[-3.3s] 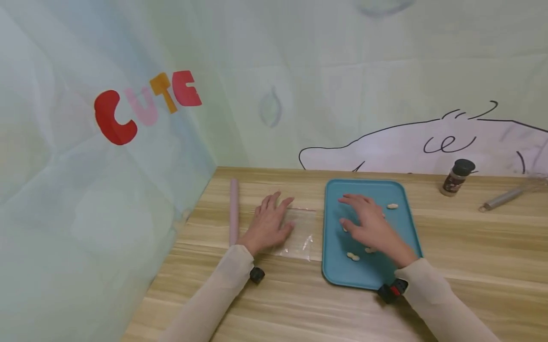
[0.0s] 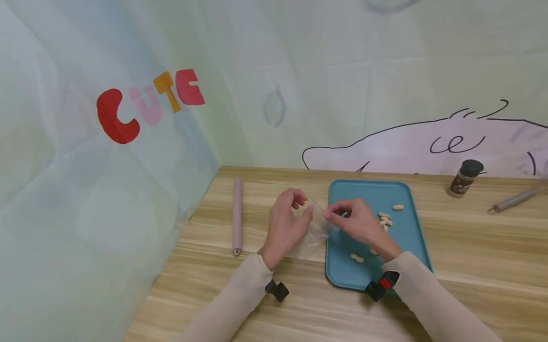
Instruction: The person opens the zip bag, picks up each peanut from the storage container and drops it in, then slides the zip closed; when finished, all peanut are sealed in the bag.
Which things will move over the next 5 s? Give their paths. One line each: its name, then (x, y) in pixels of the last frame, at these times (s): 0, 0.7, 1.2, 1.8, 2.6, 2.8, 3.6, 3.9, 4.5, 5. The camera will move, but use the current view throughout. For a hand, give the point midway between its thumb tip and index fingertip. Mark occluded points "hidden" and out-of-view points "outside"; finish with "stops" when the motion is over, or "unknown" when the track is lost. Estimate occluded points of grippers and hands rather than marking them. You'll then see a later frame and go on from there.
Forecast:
clear zip bag: (311, 231) (331, 225) (331, 221) (329, 211) (329, 218) stops
left hand: (299, 202) (316, 208) (315, 210) (314, 207) (314, 206) (313, 205) (312, 208) stops
right hand: (315, 214) (317, 213) (316, 215) (317, 218) (317, 219) (315, 218) (317, 216) (324, 212) (322, 215) (332, 212)

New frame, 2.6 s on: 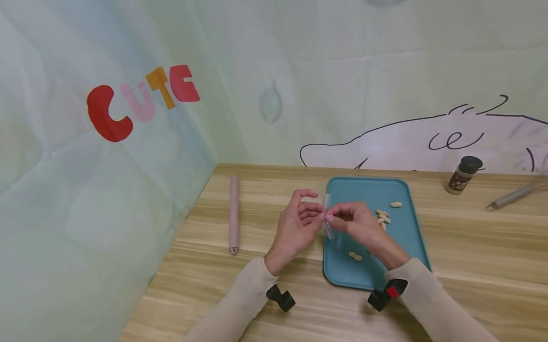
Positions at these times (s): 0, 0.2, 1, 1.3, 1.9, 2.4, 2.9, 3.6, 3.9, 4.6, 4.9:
clear zip bag: (326, 217) (325, 217) (323, 217) (326, 216) (324, 217) (325, 221) (333, 227) (336, 230) (334, 230) (331, 225) (329, 224)
left hand: (311, 205) (310, 204) (310, 206) (308, 210) (309, 209) (308, 209) (329, 223) (333, 228) (329, 227) (326, 222) (323, 223)
right hand: (315, 217) (312, 217) (314, 214) (322, 210) (319, 214) (329, 210) (331, 214) (330, 216) (327, 215) (329, 213) (330, 211)

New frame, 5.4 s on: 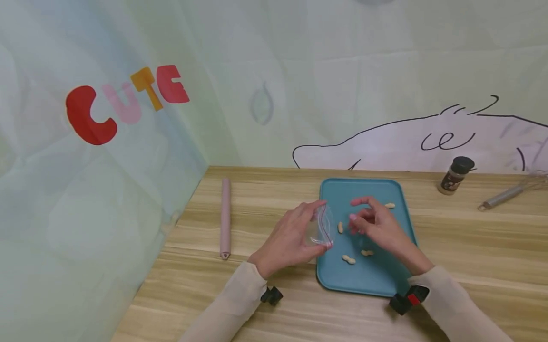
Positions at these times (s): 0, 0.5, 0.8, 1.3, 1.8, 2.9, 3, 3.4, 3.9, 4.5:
peanut in shell: (340, 227) (340, 227) (340, 227) (338, 228) (338, 228) (342, 217) (342, 216) (348, 211) (345, 214) (336, 227)
right hand: (339, 209) (331, 217) (327, 220) (324, 222) (325, 223) (330, 213) (330, 212) (336, 208) (334, 212) (324, 224)

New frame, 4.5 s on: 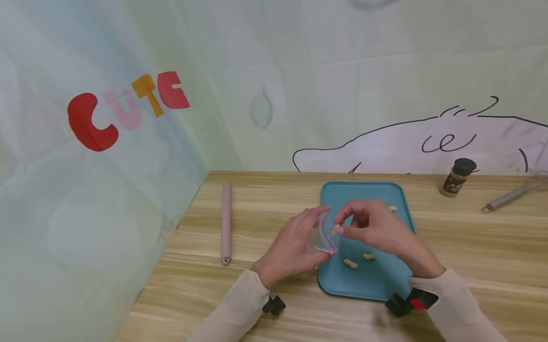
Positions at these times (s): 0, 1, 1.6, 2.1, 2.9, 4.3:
right hand: (325, 228) (326, 226) (340, 216) (358, 205) (378, 205) (378, 204)

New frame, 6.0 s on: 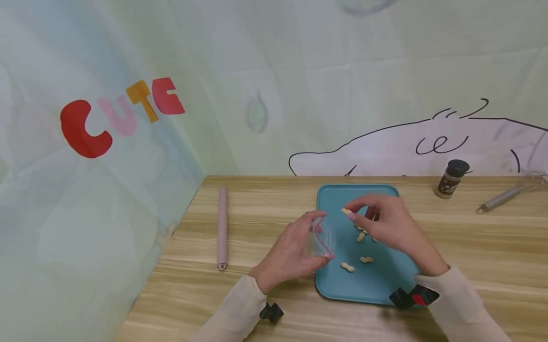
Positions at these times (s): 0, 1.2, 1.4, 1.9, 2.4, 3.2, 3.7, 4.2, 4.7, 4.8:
peanut in shell: (347, 212) (325, 243) hidden hidden hidden hidden hidden hidden hidden hidden
right hand: (335, 213) (322, 234) (324, 231) (334, 222) (353, 210) (365, 216) stops

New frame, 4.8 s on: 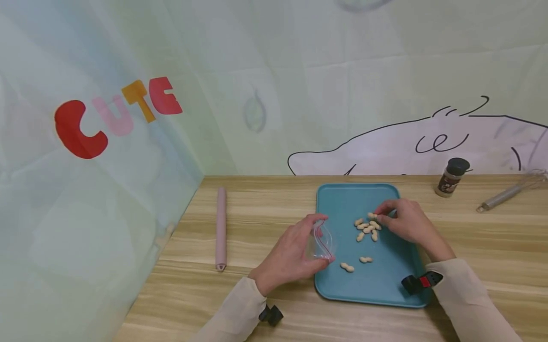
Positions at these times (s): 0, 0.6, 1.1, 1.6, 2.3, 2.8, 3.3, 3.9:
peanut in shell: (372, 216) (362, 208) (348, 216) (337, 226) (330, 235) stops
right hand: (364, 215) (352, 210) (341, 217) (330, 227) (323, 234) (323, 234) (332, 225) (349, 214)

